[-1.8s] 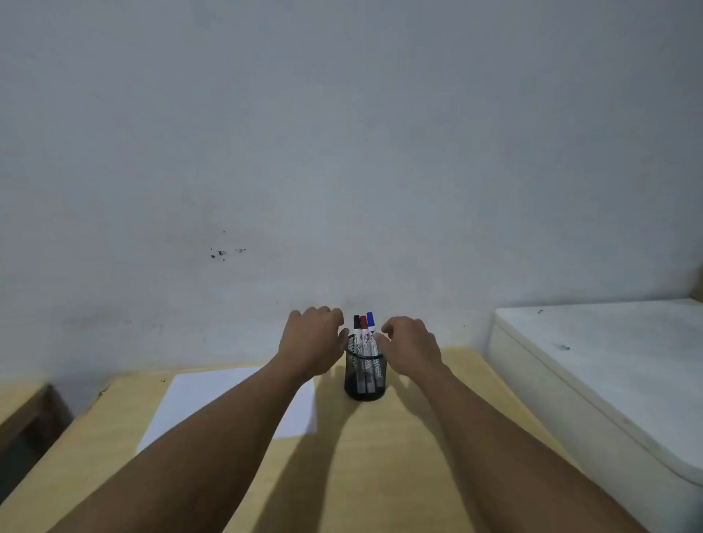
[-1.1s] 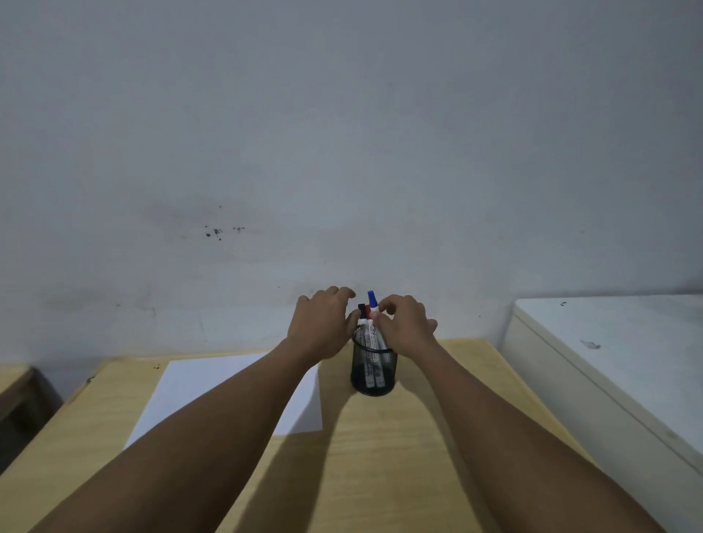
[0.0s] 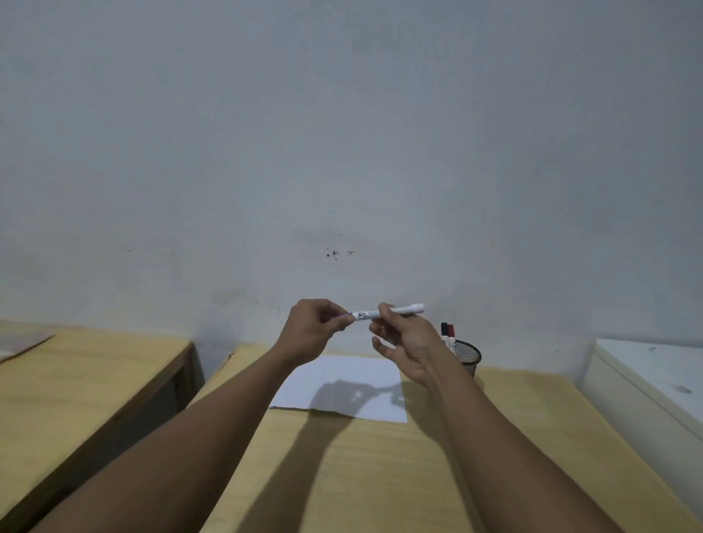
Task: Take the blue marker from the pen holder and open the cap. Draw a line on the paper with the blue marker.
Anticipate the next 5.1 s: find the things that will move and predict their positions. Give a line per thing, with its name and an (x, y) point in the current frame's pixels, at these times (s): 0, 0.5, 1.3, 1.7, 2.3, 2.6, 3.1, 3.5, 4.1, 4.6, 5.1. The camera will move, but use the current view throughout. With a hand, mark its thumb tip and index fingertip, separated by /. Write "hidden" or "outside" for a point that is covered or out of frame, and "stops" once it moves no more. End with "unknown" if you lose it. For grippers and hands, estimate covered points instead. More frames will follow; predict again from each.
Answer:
blue marker: (384, 312) (397, 317) (372, 348) (339, 344) (312, 347) stops
blue marker cap: (380, 312) (363, 322) (330, 372) (314, 396) (289, 384) stops
left hand: (351, 316)/(347, 320) (364, 320)/(359, 331) (312, 367)/(303, 383) (317, 396)/(301, 410) (293, 382)/(286, 389) (293, 381)/(287, 385) (291, 380)/(284, 387) stops
right hand: (376, 308)/(376, 310) (376, 314)/(375, 319) (350, 352)/(352, 350) (319, 350)/(323, 354) (295, 360)/(298, 363) (292, 355)/(292, 361) (292, 355)/(293, 363) stops

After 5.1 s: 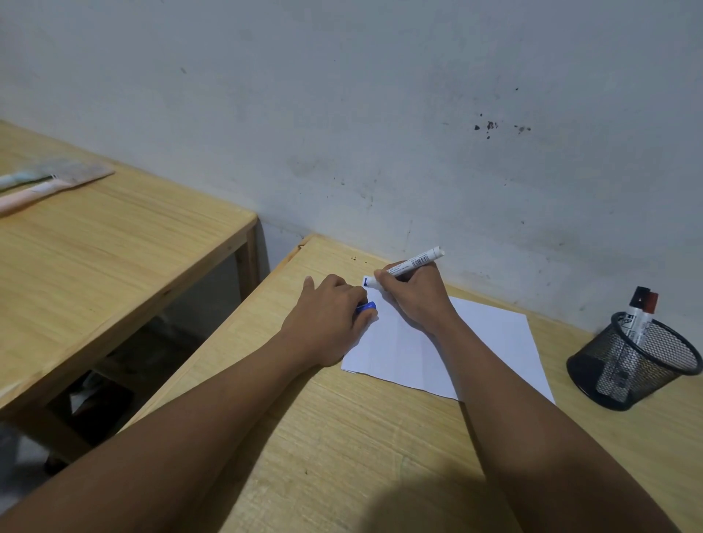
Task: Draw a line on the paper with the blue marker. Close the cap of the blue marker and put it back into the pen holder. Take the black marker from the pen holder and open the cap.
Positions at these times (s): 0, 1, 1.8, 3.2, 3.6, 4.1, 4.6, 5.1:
blue marker: (406, 266) outside outside (664, 340) (652, 347) stops
black marker: (622, 341) (622, 341) (622, 341) (622, 341) (633, 330) outside outside (564, 253)
blue marker cap: (367, 307) (554, 286) (644, 314) (670, 300) stops
black marker cap: (639, 297) (639, 297) (639, 297) (639, 297) (649, 287) (644, 157) (551, 212) (468, 262)
left hand: (374, 305)/(360, 312) (564, 288)/(544, 283) (649, 320)/(627, 326) (638, 309)/(617, 288) (655, 296)/(649, 272) (689, 167)/(656, 164) (619, 203)/(602, 208) (479, 238)/(451, 290)
right hand: (377, 273)/(380, 286) (611, 279)/(595, 291) outside/(695, 289) (662, 310)/(661, 316) (686, 304)/(692, 296) outside (629, 196)/(617, 206) (489, 254)/(484, 246)

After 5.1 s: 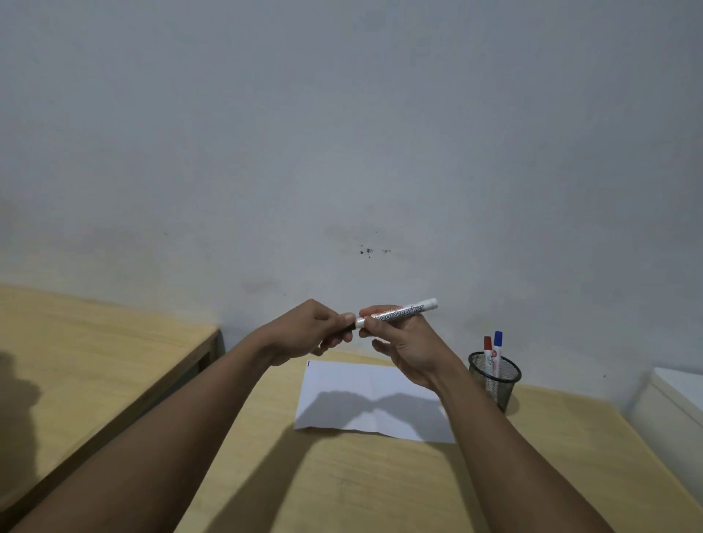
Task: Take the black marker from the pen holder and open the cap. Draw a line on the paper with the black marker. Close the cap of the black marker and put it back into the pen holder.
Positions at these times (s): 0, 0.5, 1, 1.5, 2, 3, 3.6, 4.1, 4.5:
black marker: (395, 314) (347, 339) (342, 341) (339, 342) (340, 343) (402, 316) (509, 310) (467, 346) (501, 341)
black marker cap: (350, 326) (324, 360) (305, 384) (305, 384) (305, 383) (332, 342) (455, 319) (473, 301) (506, 297)
left hand: (353, 313)/(346, 345) (314, 378)/(306, 381) (314, 386)/(307, 385) (313, 385)/(306, 381) (314, 384)/(307, 379) (341, 340)/(337, 344) (466, 322)/(455, 315) (473, 309)/(466, 312) (510, 295)/(500, 303)
right hand: (362, 321)/(360, 317) (325, 344)/(325, 350) (323, 350)/(324, 360) (319, 350)/(322, 361) (319, 354)/(322, 363) (378, 316)/(373, 323) (472, 307)/(470, 323) (478, 325)/(491, 305) (486, 329)/(489, 333)

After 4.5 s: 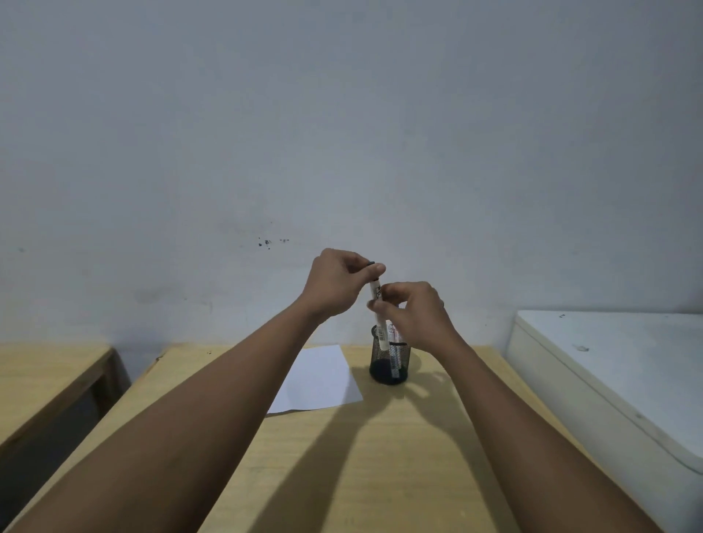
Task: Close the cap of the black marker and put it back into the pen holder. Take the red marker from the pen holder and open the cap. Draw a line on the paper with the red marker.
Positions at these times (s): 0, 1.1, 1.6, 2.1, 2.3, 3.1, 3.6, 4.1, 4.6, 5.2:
black marker: (379, 308) (403, 327) (395, 339) stops
red marker: (390, 341) (390, 340) (385, 331) (377, 293) (363, 264) (365, 245) (326, 272) (271, 316) (248, 333) (251, 336)
black marker cap: (372, 267) (409, 302) (390, 309) stops
red marker cap: hidden (386, 313) (383, 304) (365, 263) (358, 261) (320, 250) (272, 277) (207, 367) (219, 387) (218, 387)
left hand: (382, 265)/(376, 274) (396, 315)/(387, 318) (389, 306)/(386, 309) (370, 266)/(367, 270) (345, 247)/(347, 250) (315, 239)/(307, 266) (271, 279)/(272, 279) (212, 367)/(210, 369) (220, 382)/(222, 382) (222, 383)/(222, 377)
right hand: (366, 299)/(369, 302) (402, 313)/(405, 317) (397, 314)/(407, 309) (367, 290)/(374, 290) (371, 273)/(376, 270) (337, 241)/(337, 244) (303, 267)/(302, 277) (246, 321)/(250, 324) (225, 346)/(228, 351) (229, 347)/(234, 354)

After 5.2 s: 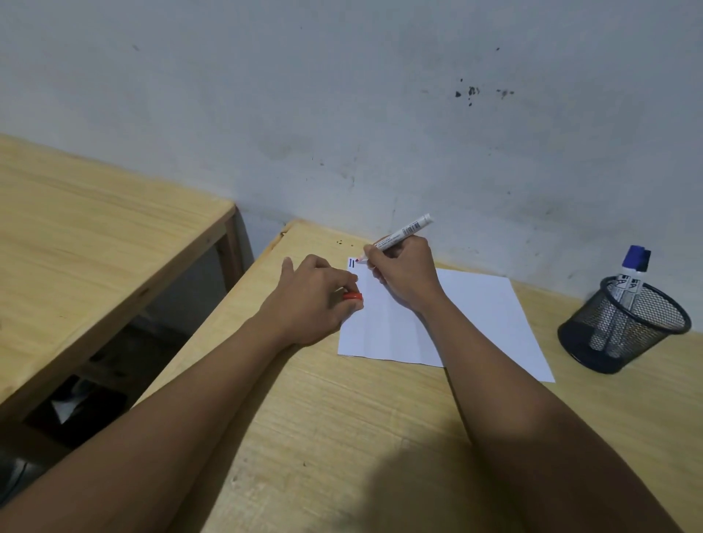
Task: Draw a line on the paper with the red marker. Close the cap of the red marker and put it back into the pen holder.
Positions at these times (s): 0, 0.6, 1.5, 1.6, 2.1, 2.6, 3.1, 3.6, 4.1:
red marker: (395, 237) (394, 239) (406, 233) (423, 225) (564, 206) outside outside outside outside
red marker cap: (353, 296) (352, 296) (352, 296) (353, 295) (411, 246) outside outside outside outside
left hand: (361, 297)/(359, 286) (361, 297)/(358, 285) (360, 297)/(358, 288) (359, 297)/(358, 288) (424, 249)/(418, 247) outside outside outside outside
right hand: (368, 247)/(371, 256) (367, 249)/(370, 256) (377, 242)/(376, 250) (391, 229)/(389, 235) (507, 202)/(504, 209) outside outside outside outside

